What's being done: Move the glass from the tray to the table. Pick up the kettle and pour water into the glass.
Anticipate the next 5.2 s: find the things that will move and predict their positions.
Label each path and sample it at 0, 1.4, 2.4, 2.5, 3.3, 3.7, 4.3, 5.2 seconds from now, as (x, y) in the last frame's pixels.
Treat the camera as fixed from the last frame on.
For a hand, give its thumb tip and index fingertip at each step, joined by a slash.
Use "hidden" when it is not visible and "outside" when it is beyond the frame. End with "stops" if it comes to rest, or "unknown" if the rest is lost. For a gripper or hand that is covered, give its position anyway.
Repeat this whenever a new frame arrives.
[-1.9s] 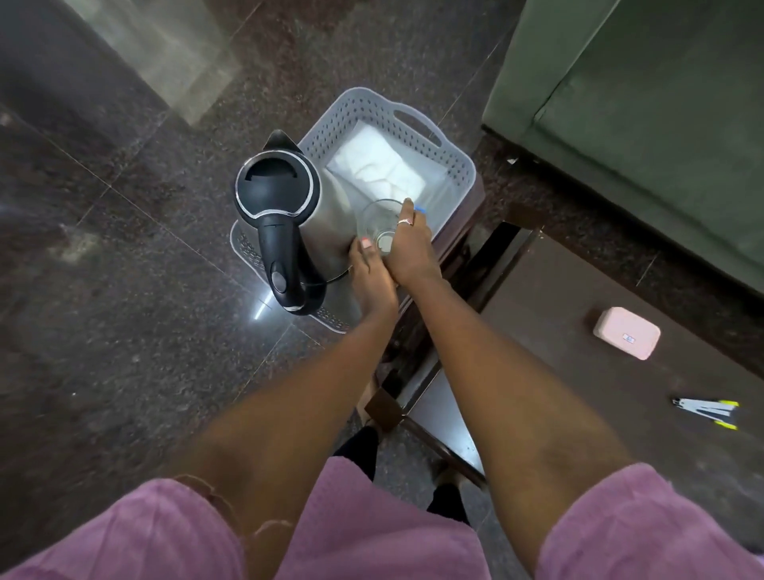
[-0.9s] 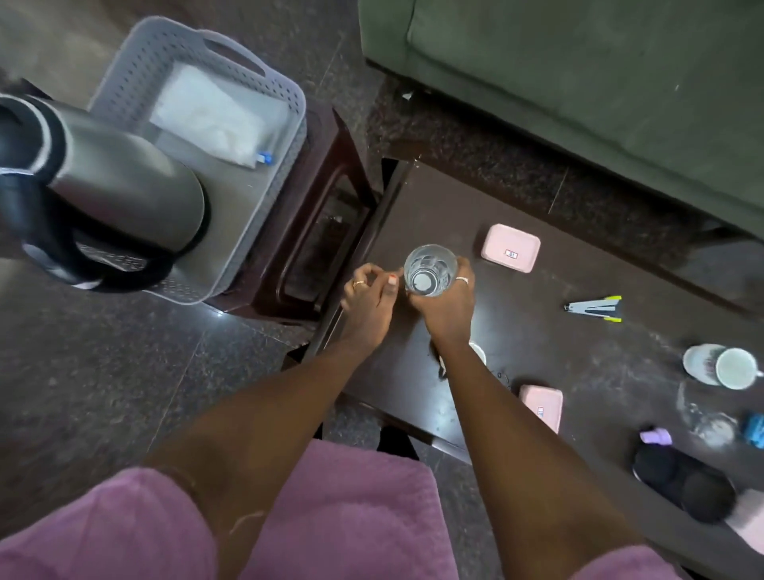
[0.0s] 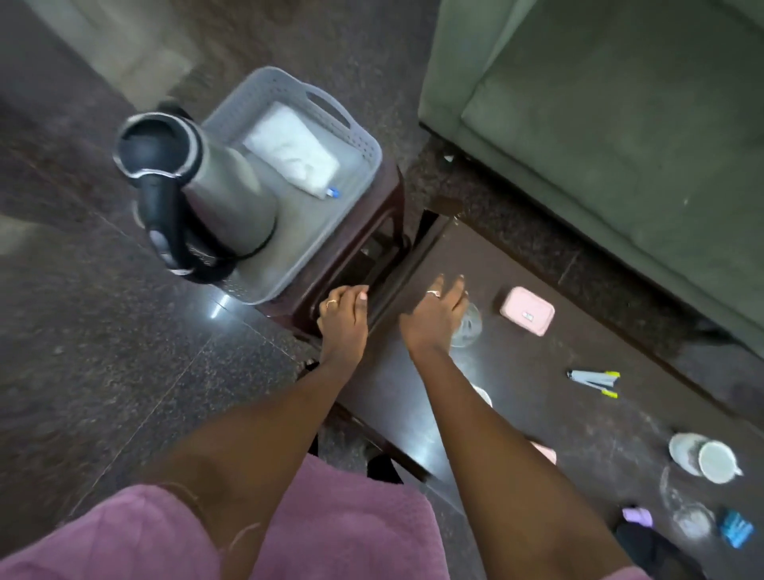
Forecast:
steel kettle with black handle: (197, 194) (290, 159) (542, 356) (536, 358) (542, 356) (548, 355) stops
left hand: (358, 296)/(365, 290) (290, 321)/(273, 289) (458, 343)/(448, 291) (455, 340)/(448, 292) (455, 342)/(442, 297) stops
right hand: (407, 310)/(445, 276) (304, 219)/(316, 213) (557, 368)/(588, 365) (546, 370)/(576, 364) (532, 355)/(554, 330) (535, 353)/(558, 327) (535, 353)/(557, 327) (528, 348)/(554, 317)

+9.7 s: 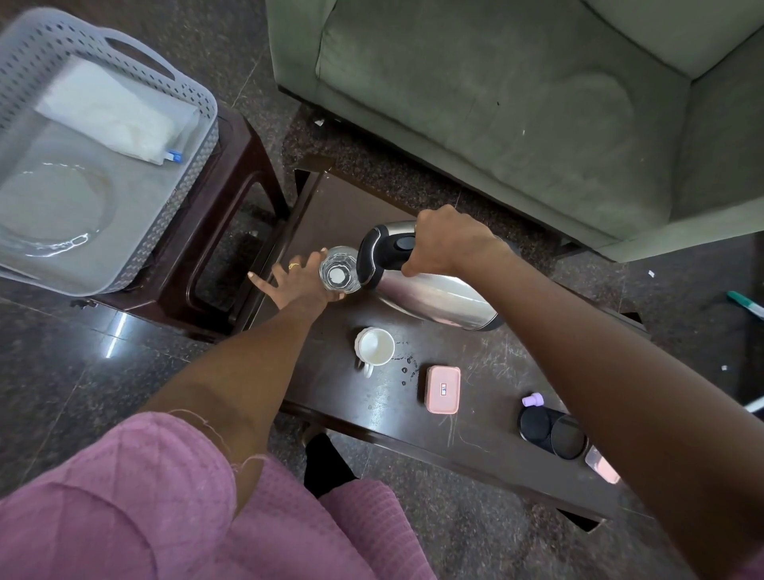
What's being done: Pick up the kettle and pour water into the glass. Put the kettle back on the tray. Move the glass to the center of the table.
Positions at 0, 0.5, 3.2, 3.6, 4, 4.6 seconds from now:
clear drinking glass: (339, 270) (338, 271) (308, 259) (331, 264) (353, 273) (514, 312)
steel kettle with black handle: (431, 276) (428, 280) (32, 192) stops
left hand: (347, 293)/(323, 257) (348, 293)/(322, 257) (155, 314)/(119, 325) (289, 263)/(275, 251) (323, 268)/(326, 270) (480, 304)/(472, 271)
right hand: (404, 268)/(421, 233) (400, 271)/(419, 233) (166, 264)/(185, 260) (317, 288)/(350, 248) (338, 285)/(346, 249) (491, 329)/(514, 289)

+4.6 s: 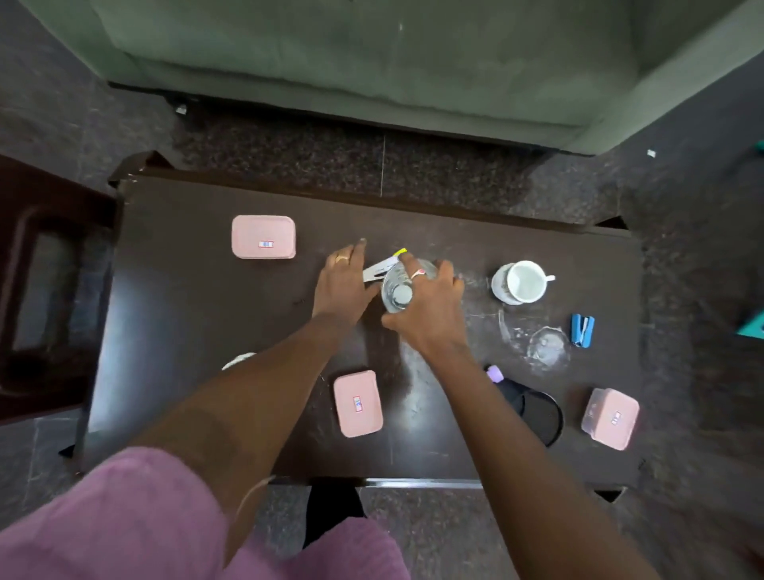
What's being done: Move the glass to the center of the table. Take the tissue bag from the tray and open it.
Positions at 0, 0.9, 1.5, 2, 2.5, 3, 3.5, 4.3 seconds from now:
clear drinking glass: (403, 287) (378, 243) (380, 243) (382, 246) (400, 250) stops
grey stapler with yellow tips: (382, 267) (301, 281) (302, 277) (305, 273) (296, 281) (287, 289) stops
left hand: (379, 281)/(360, 242) (301, 297)/(288, 285) (313, 287)/(282, 265) (319, 285)/(297, 263) (195, 276)/(189, 251) outside outside outside
right hand: (384, 317)/(404, 253) (358, 268)/(381, 211) (362, 268)/(384, 210) (359, 275)/(385, 210) (208, 271)/(214, 256) outside outside outside

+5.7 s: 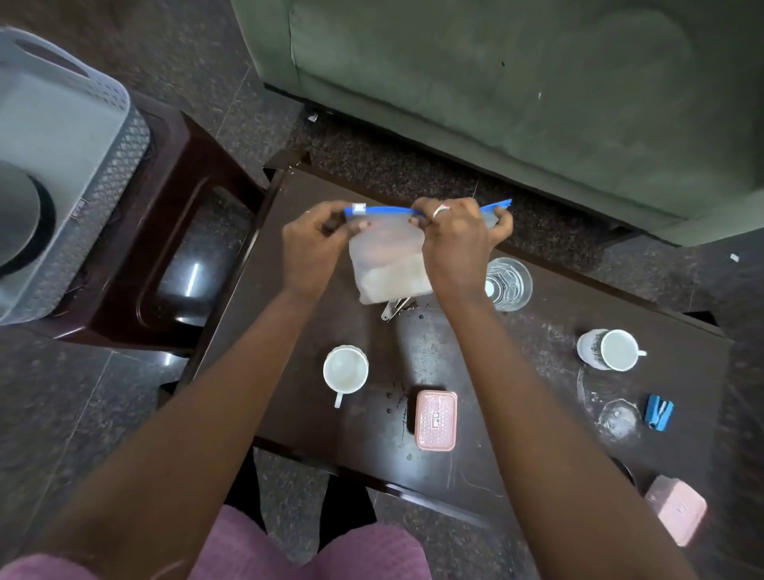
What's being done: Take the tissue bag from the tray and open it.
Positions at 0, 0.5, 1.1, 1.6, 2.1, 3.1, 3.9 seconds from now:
clear zip bag with blue seal: (396, 251) (381, 258) (381, 260) (361, 240) (391, 251) (411, 259) (415, 238)
left hand: (363, 222)/(358, 206) (357, 208)/(358, 196) (352, 207)/(353, 197) (311, 201)/(316, 189) (381, 179)/(327, 152) (358, 242)/(361, 229) (373, 225)/(386, 209)
right hand: (427, 219)/(413, 210) (397, 218)/(403, 202) (397, 217)/(392, 212) (426, 249)/(424, 248) (398, 251)/(401, 238) (478, 237)/(469, 241) (423, 290)/(419, 279)

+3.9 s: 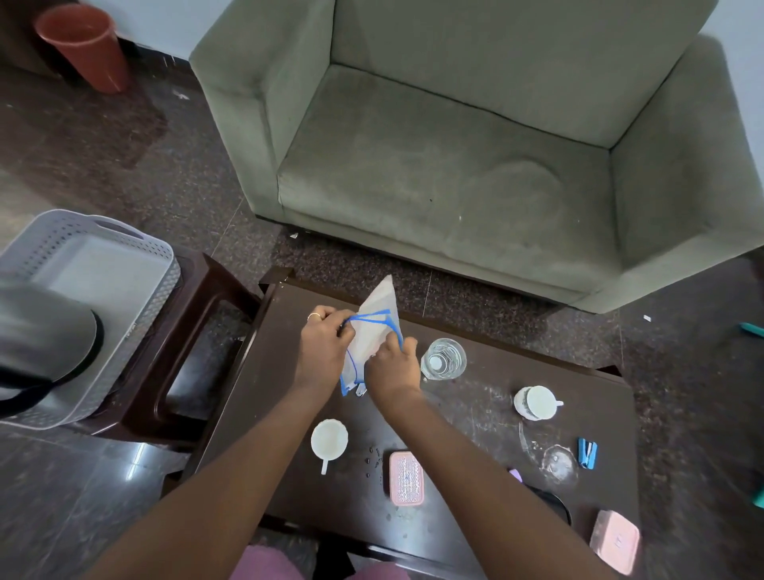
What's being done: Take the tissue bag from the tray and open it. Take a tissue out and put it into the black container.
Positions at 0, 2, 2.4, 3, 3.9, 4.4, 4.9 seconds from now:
clear zip bag with blue seal: (371, 332) (394, 352) (405, 359) (469, 362) (449, 429) (450, 418) (482, 416)
white tissue: hidden hidden hidden hidden (485, 406) (526, 402) (548, 448)
left hand: (342, 328)/(351, 316) (364, 349)/(402, 326) (382, 346)/(406, 326) (429, 340)/(441, 342) (445, 390)/(472, 388) (447, 387)/(478, 374) (470, 390)/(501, 379)
right hand: (380, 367)/(378, 360) (388, 348)/(386, 343) unknown

